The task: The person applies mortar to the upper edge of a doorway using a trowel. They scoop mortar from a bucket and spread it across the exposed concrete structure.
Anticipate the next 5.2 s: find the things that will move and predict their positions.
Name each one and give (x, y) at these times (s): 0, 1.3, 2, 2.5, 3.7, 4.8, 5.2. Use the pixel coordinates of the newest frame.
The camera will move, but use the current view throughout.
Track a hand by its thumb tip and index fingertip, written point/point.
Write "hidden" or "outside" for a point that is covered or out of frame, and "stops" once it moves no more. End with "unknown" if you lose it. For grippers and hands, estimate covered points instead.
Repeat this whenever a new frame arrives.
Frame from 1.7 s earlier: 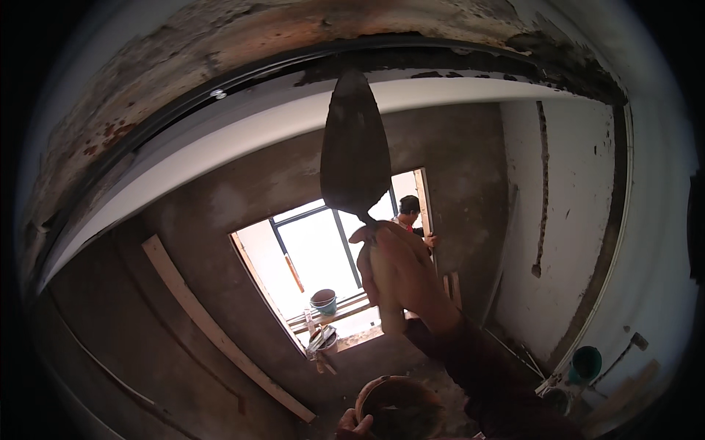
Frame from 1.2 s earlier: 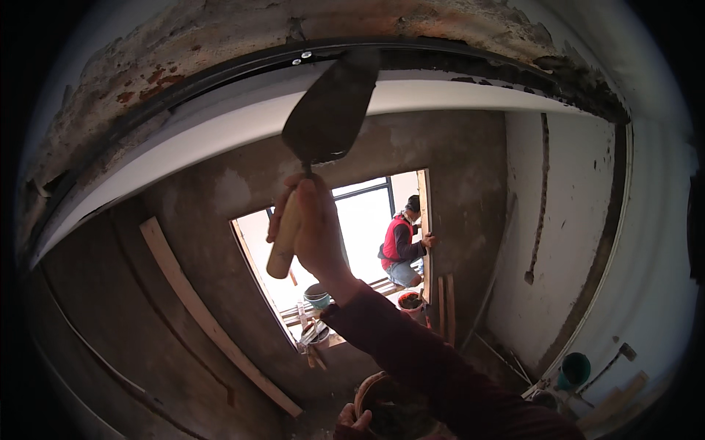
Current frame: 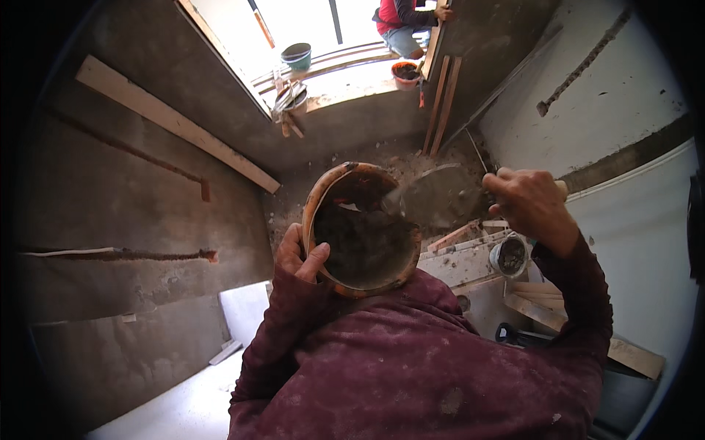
metal trowel with wooden handle: (446, 197) (393, 119) hidden hidden hidden hidden (405, 184)
orange mortar bucket: (361, 230) (355, 208) (329, 190) (324, 194) (325, 200) (313, 201) (325, 193)
left hand: (328, 247)/(326, 239) (332, 238)/(313, 226) (298, 215)/(292, 210) (294, 216)/(288, 208) (291, 215)/(286, 210) (276, 210)/(274, 207) (289, 202)/(283, 206)
right hand: (499, 208)/(502, 196) (448, 138)/(450, 119) unknown

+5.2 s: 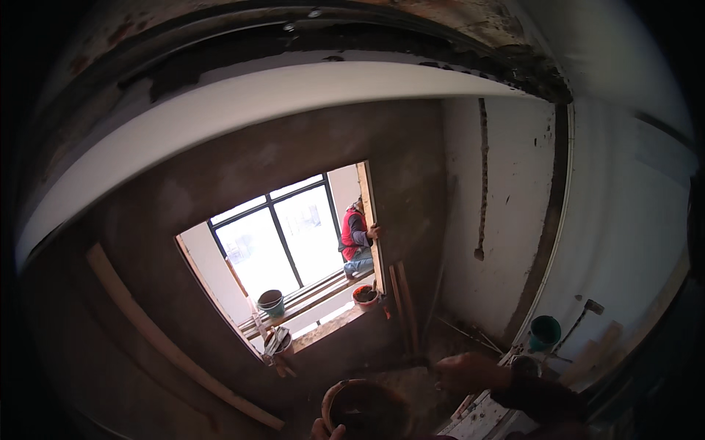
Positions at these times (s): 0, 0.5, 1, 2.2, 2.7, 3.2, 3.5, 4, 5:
metal trowel with wooden handle: (413, 385) (453, 382) (431, 397) (581, 162) (563, 67) (558, 47) (593, 70) (546, 37) (533, 337)
orange mortar bucket: (366, 411) (410, 396) (425, 384) (441, 379) (451, 388) (456, 399) (445, 398) (449, 398) (438, 395)
left hand: (344, 424)/(339, 428) (389, 410)/(385, 407) (407, 396)/(401, 395) (416, 383)/(409, 385) (427, 389)/(421, 390) (432, 399)/(431, 392) (427, 399)/(425, 394) (428, 401)/(427, 393) (416, 402)/(412, 391)
right hand: (437, 388)/(434, 377) (490, 367)/(490, 366) (453, 378)/(455, 375) (604, 220)/(613, 214) (603, 121)/(622, 127) (602, 99)/(622, 107) (631, 131)/(645, 138) (596, 87)/(616, 101) (566, 352)/(574, 338)

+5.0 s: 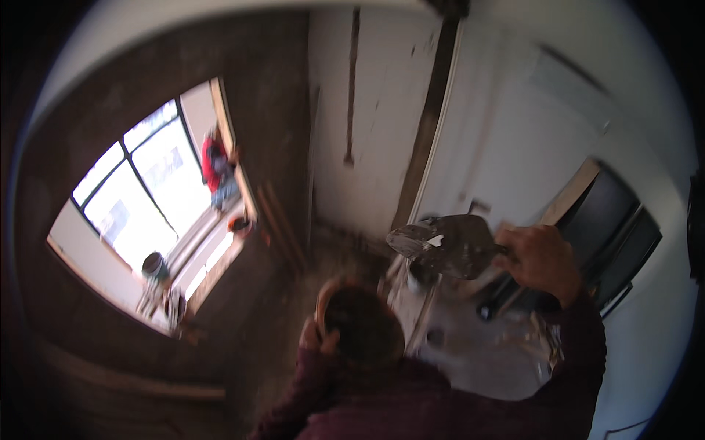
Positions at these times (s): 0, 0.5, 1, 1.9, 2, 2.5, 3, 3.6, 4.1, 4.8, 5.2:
metal trowel with wooden handle: (457, 245) (391, 340) (369, 344) (485, 226) (505, 179) hidden hidden hidden hidden (565, 115) (395, 352)
orange mortar bucket: (359, 324) (358, 346) (360, 344) (354, 350) (350, 331) (366, 322) (367, 331) (370, 335) (364, 331) (360, 333) (347, 355)
left hand: (338, 339)/(329, 327) (334, 351)/(329, 357) (341, 354)/(330, 354) (325, 360)/(320, 346) (328, 349)/(322, 337) (343, 335)/(335, 322) (345, 343)/(337, 336) (347, 344)/(339, 336) (344, 345)/(337, 333) (340, 345)/(336, 331) (322, 374)/(323, 360)
right hand: (501, 260)/(507, 246) (429, 324)/(429, 320) (406, 337)/(406, 331) (520, 279)/(522, 259) (540, 254)/(542, 235) (609, 32)/(629, 57) outside/(600, 5) (589, 0)/(612, 15) (614, 48)/(623, 59) (584, 196)/(584, 168) (441, 319)/(440, 319)

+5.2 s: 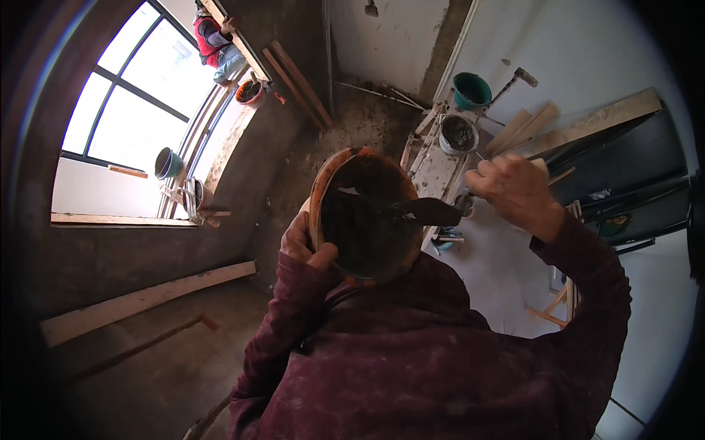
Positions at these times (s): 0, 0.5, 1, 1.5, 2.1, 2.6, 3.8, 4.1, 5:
metal trowel with wooden handle: (430, 212) (409, 196) (403, 212) outside hidden hidden (530, 79) (449, 168) (389, 172)
orange mortar bucket: (366, 214) (390, 192) (384, 197) (388, 184) (403, 176) (404, 188) (390, 188) (378, 193) (388, 142)
left hand: (333, 243)/(335, 223) (358, 228)/(347, 217) (351, 242)/(347, 230) (352, 210)/(348, 190) (367, 197)/(363, 184) (368, 213)/(366, 193) (361, 218)/(352, 198) (350, 235)/(342, 225) (361, 185)/(352, 173)
right hand: (489, 175)/(489, 175) (446, 178)/(450, 177) (461, 217)/(449, 203) (628, 114)/(622, 88) unknown

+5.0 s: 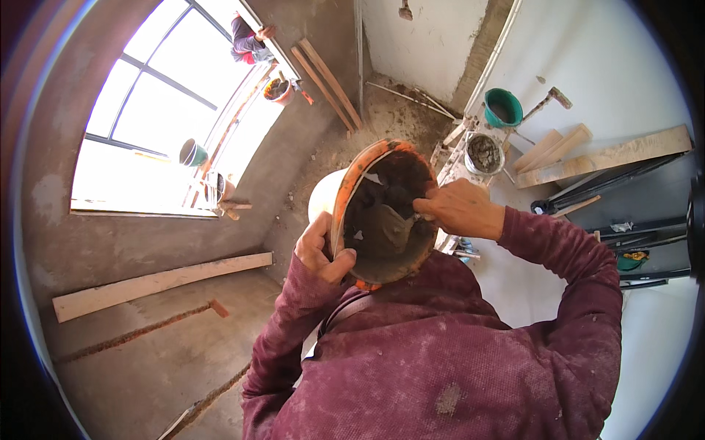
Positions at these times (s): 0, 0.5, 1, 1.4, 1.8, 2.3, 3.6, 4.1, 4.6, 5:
metal trowel with wooden handle: (386, 228) (423, 129) hidden hidden hidden hidden hidden hidden (436, 216) (412, 222)
orange mortar bucket: (380, 213) (369, 203) (387, 166) (404, 174) (409, 201) (407, 233) (396, 241) (386, 233) (377, 226) (390, 224)
left hand: (348, 256)/(340, 243) (338, 240)/(330, 221) (359, 210)/(351, 201) (373, 212)/(367, 200) (374, 231)/(373, 211) (372, 257)/(372, 235) (366, 262)/(363, 242) (365, 259)/(361, 236) (344, 261)/(340, 244) (351, 262)/(349, 244)
right hand: (434, 219)/(429, 210) (474, 157)/(474, 130) unknown

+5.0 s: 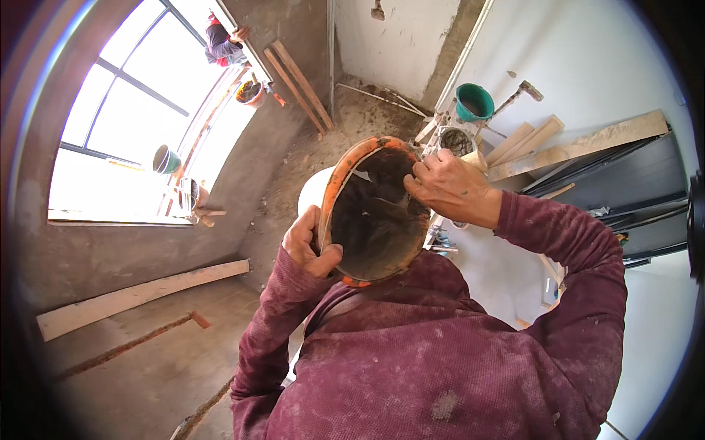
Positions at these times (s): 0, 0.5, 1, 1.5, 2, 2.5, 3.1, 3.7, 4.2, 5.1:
metal trowel with wooden handle: (391, 209) (379, 231) (423, 190) (459, 144) hidden hidden hidden hidden hidden hidden
orange mortar bucket: (371, 210) (375, 210) (370, 191) (402, 142) (408, 62) (409, 16) outside outside outside outside
left hand: (334, 250)/(330, 233) (336, 245)/(335, 228) (338, 229)/(332, 209) (368, 161)/(361, 152) (366, 58)/(355, 58) (365, 3)/(358, 2) outside unknown
right hand: (426, 187)/(426, 182) (422, 220)/(417, 210) (461, 206)/(456, 192) (493, 166)/(491, 152) outside unknown

